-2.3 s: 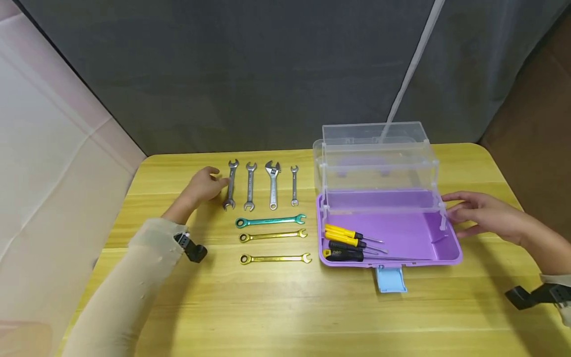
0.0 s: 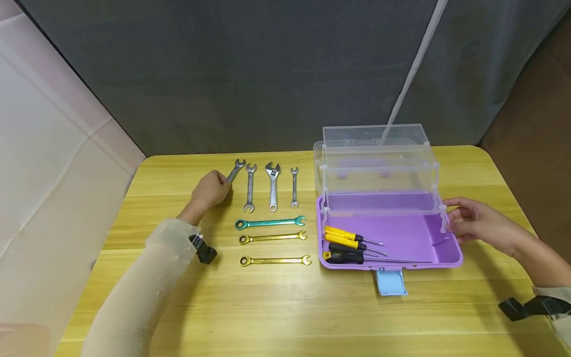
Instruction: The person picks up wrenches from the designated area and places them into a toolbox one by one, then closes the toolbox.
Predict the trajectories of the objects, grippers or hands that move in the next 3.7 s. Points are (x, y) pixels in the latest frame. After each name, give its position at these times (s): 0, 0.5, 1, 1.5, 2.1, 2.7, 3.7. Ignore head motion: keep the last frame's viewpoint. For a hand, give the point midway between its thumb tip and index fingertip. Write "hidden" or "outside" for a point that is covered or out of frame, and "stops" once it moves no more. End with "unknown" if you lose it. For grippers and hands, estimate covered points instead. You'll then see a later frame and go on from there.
large silver open-end wrench: (230, 177) (226, 172) (220, 170) (221, 171) (226, 167) (233, 161) (254, 143)
left hand: (215, 186) (213, 177) (205, 173) (206, 174) (211, 172) (218, 165) (237, 147)

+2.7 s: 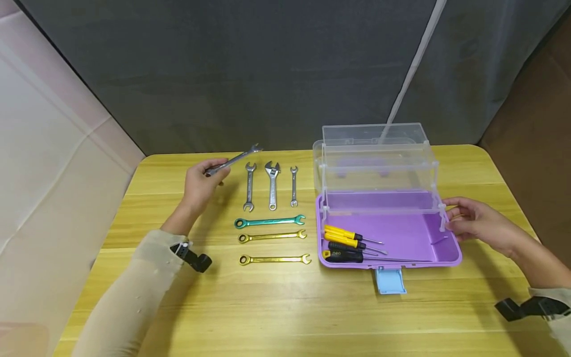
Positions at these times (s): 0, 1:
large silver open-end wrench: (233, 160) (254, 142)
left hand: (218, 164) (236, 146)

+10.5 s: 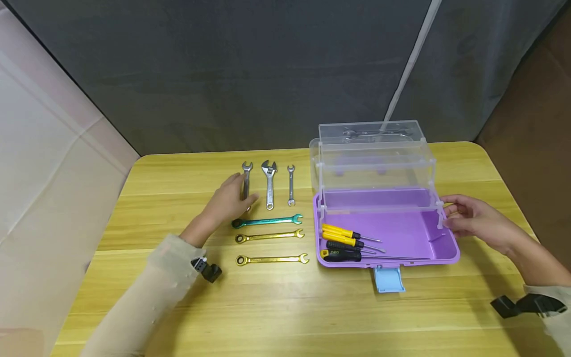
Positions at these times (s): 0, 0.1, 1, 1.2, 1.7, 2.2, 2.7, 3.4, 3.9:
medium silver open-end wrench: (246, 185) (246, 186) (240, 183) (240, 182) (237, 181) (234, 175) (232, 173) (234, 156) (244, 137)
left hand: (241, 185) (239, 190) (223, 199) (223, 200) (219, 197) (218, 182) (214, 178) (214, 159) (224, 142)

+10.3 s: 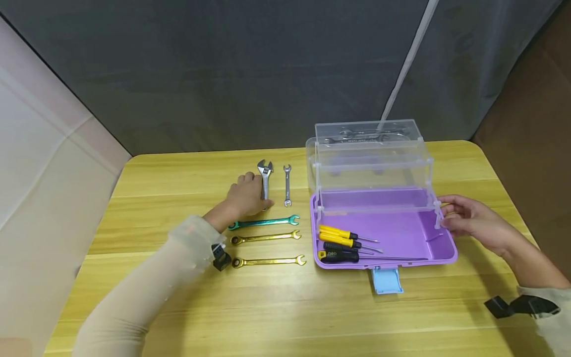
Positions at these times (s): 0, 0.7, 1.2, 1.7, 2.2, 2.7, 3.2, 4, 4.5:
silver adjustable wrench: (265, 183) (260, 180) (256, 177) (255, 172) (255, 169) (255, 167) (253, 162) (258, 148) (271, 141)
left hand: (255, 191) (243, 196) (237, 187) (240, 177) (240, 172) (240, 169) (238, 164) (239, 152) (254, 145)

